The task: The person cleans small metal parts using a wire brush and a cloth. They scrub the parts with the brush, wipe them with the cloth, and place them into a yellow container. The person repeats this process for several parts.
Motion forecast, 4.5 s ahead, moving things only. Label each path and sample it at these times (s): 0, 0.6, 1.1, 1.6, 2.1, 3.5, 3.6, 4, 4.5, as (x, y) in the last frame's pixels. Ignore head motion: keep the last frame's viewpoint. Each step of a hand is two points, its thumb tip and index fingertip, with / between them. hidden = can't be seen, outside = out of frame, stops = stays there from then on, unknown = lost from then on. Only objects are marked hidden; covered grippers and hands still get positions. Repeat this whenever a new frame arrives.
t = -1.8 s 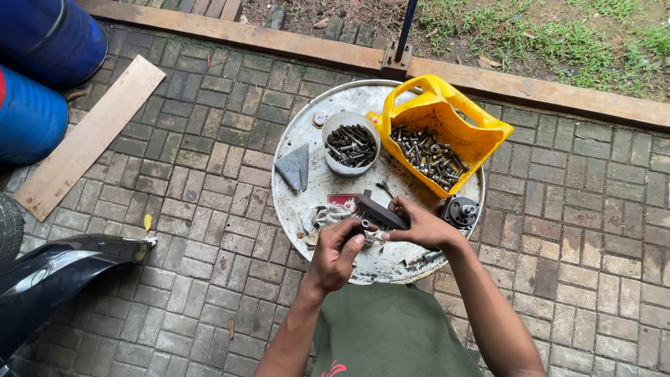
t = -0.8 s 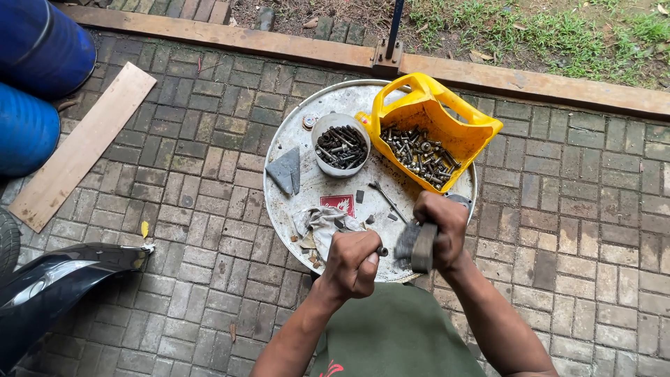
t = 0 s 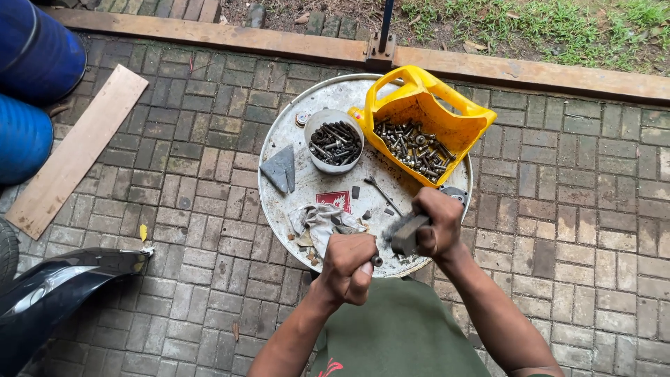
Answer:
wire brush: (406, 230) (411, 237) (416, 252) (417, 273) (409, 276) (437, 286) (444, 257) (448, 299) (461, 271)
long dark socket bolt: (375, 261) (368, 244) (374, 240) (379, 251) (383, 260) (403, 280) (395, 277) (410, 270) (403, 261)
left hand: (369, 264)/(369, 270) (363, 251)/(365, 255) (371, 246)/(367, 249) (378, 257)/(375, 256) (383, 265)/(380, 264) (397, 288)/(399, 287) (390, 279)/(391, 281) (403, 277)/(401, 278) (396, 264)/(393, 267)
right hand: (421, 236)/(418, 221) (431, 241)/(418, 227) (438, 257)/(418, 233) (438, 277)/(414, 249) (431, 279)/(404, 249) (471, 293)/(431, 250) (472, 272)/(442, 229) (477, 297)/(439, 255) (496, 263)/(440, 234)

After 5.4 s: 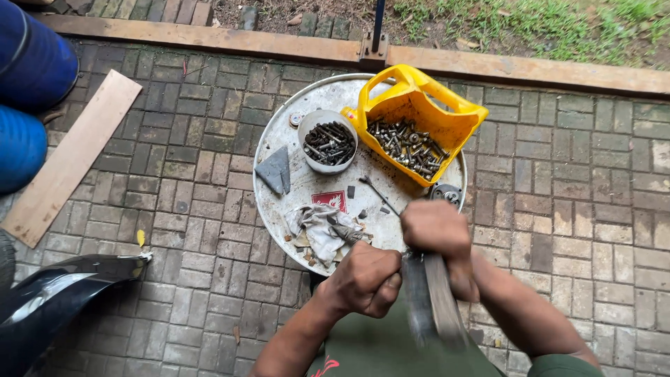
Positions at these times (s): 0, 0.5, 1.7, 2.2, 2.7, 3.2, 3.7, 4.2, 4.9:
wire brush: (435, 293) (418, 270) (407, 160) (384, 214) (380, 212) (459, 303) (465, 226) (413, 189) (368, 220)
long dark socket bolt: hidden hidden (373, 217) (391, 290) (399, 308) (396, 249) (385, 251) (357, 250) (333, 216)
left hand: (395, 276)/(383, 281) (388, 253)/(384, 262) (370, 225)/(369, 229) (385, 281)/(392, 291) (395, 302)/(404, 302) (389, 244)/(381, 250) (382, 258)/(367, 251) (352, 276)/(348, 249) (330, 216)/(340, 220)
right hand: (456, 274)/(418, 259) (441, 268)/(409, 240) (409, 152)/(412, 156) (387, 203)/(390, 213) (373, 213)/(387, 211) (468, 303)/(422, 279) (475, 221)/(446, 208) (420, 183)/(423, 187) (313, 220)/(319, 215)

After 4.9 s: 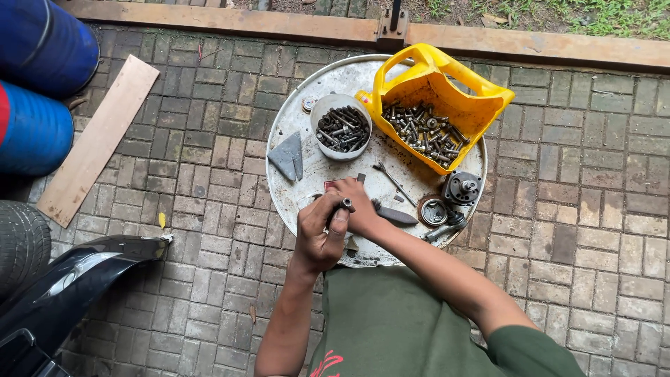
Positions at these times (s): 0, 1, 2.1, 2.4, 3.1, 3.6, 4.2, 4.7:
long dark socket bolt: (344, 206) (353, 203) (390, 207) (402, 209) (389, 208) (342, 226) (371, 234) (436, 148)
dirty white cloth: hidden (358, 171) (382, 196) (392, 216) (394, 223) (380, 233) (367, 247) (367, 247)
left hand: (342, 207)/(352, 211) (362, 201)/(362, 213) (387, 210)/(384, 198) (416, 250)/(391, 184) (413, 247)/(391, 196) (365, 254)/(339, 203) (394, 266)/(369, 214) (369, 252)/(355, 232)
right hand: (326, 208)/(332, 202) (356, 199)/(352, 191) (389, 200)/(390, 182) (396, 193)/(393, 183) (389, 223)/(389, 215) (372, 236)/(373, 223) (370, 243)/(381, 255) (444, 140)/(435, 147)

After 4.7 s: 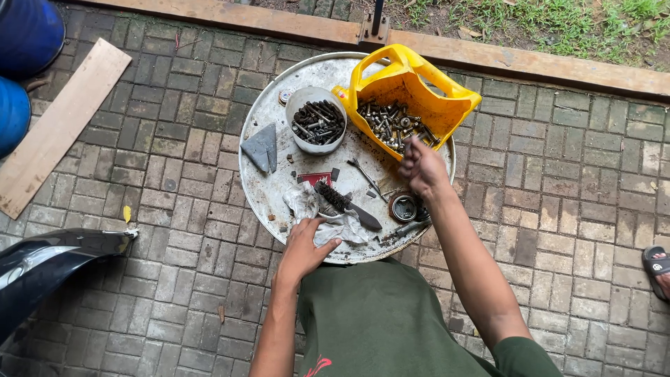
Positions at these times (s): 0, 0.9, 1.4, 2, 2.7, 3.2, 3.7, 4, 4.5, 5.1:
wire brush: (345, 204) (345, 204) (345, 204) (345, 204) (345, 204) (337, 202) (349, 196) (345, 193) (349, 191) (351, 191)
long dark socket bolt: (409, 147) (433, 112) stops
dirty white cloth: (327, 215) (327, 215) (327, 215) (327, 215) (327, 215) (314, 215) (303, 206) (314, 205) stops
left hand: (339, 242)/(326, 223) (313, 188)/(322, 159) (331, 189)/(329, 170) (318, 191)/(348, 176) (294, 204)/(311, 218) (319, 227)/(313, 217) (297, 193)/(296, 186) (306, 121)/(312, 119) (330, 136)/(331, 126) (382, 123)/(385, 114)
right hand: (415, 136)/(407, 142) (316, 243)/(320, 176) (336, 216)/(339, 161) (306, 242)/(295, 196) (362, 175)/(365, 160) (353, 222)/(356, 203) (357, 217)/(364, 209) (356, 216)/(363, 208) stops

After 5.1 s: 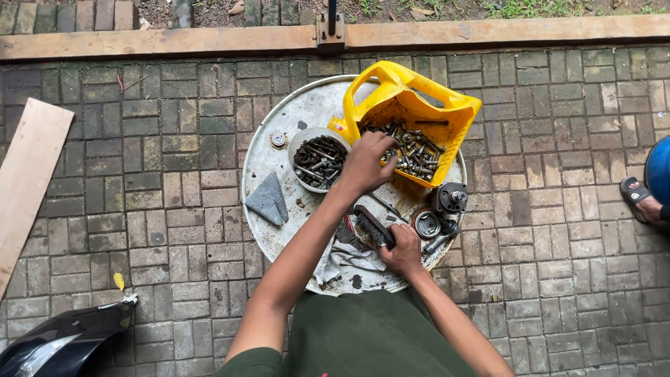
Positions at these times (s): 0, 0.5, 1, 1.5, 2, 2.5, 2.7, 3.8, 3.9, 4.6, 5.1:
wire brush: (376, 228) (389, 231) (375, 229) (393, 231) stops
left hand: (397, 159)/(397, 150) (417, 159)/(409, 153) (427, 157)/(420, 154) (419, 166)/(415, 163) (430, 150)/(425, 140) (432, 146)/(421, 142) (403, 155)/(399, 146) (414, 165)/(415, 159) (413, 164)/(414, 159) (421, 162)/(412, 158) (442, 172)/(449, 170)
right hand: (386, 247)/(389, 234) (391, 245)/(396, 236) (392, 250)/(394, 237) (456, 167)/(451, 157) (453, 150)/(454, 149) (461, 151)/(460, 151) (458, 156)/(456, 152) stops

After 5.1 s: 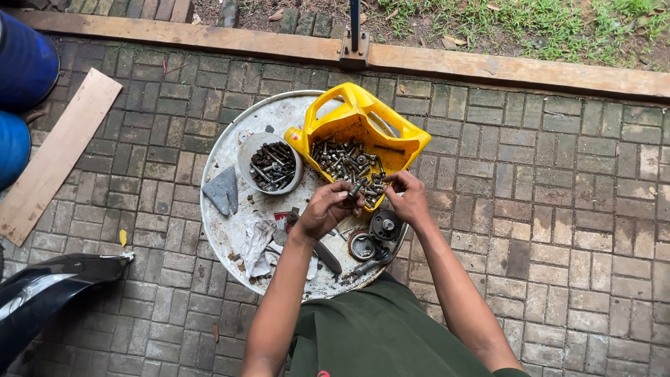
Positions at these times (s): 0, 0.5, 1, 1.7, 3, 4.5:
dirty white cloth: (262, 246) (262, 246) (262, 246) (262, 248) (281, 240) (231, 275)
short metal bolt: (351, 196) (328, 229) (264, 244) (190, 259) (186, 249) hidden
left hand: (345, 193)/(356, 193) (325, 230)/(334, 233) (271, 258)/(263, 239) (189, 264)/(205, 267) (184, 255)/(190, 261) (184, 292)/(176, 299)
right hand: (386, 186)/(383, 180) (336, 240)/(328, 215) (265, 247)/(264, 237) (256, 256)/(254, 252) (302, 241)/(295, 242) (194, 290)/(194, 282)

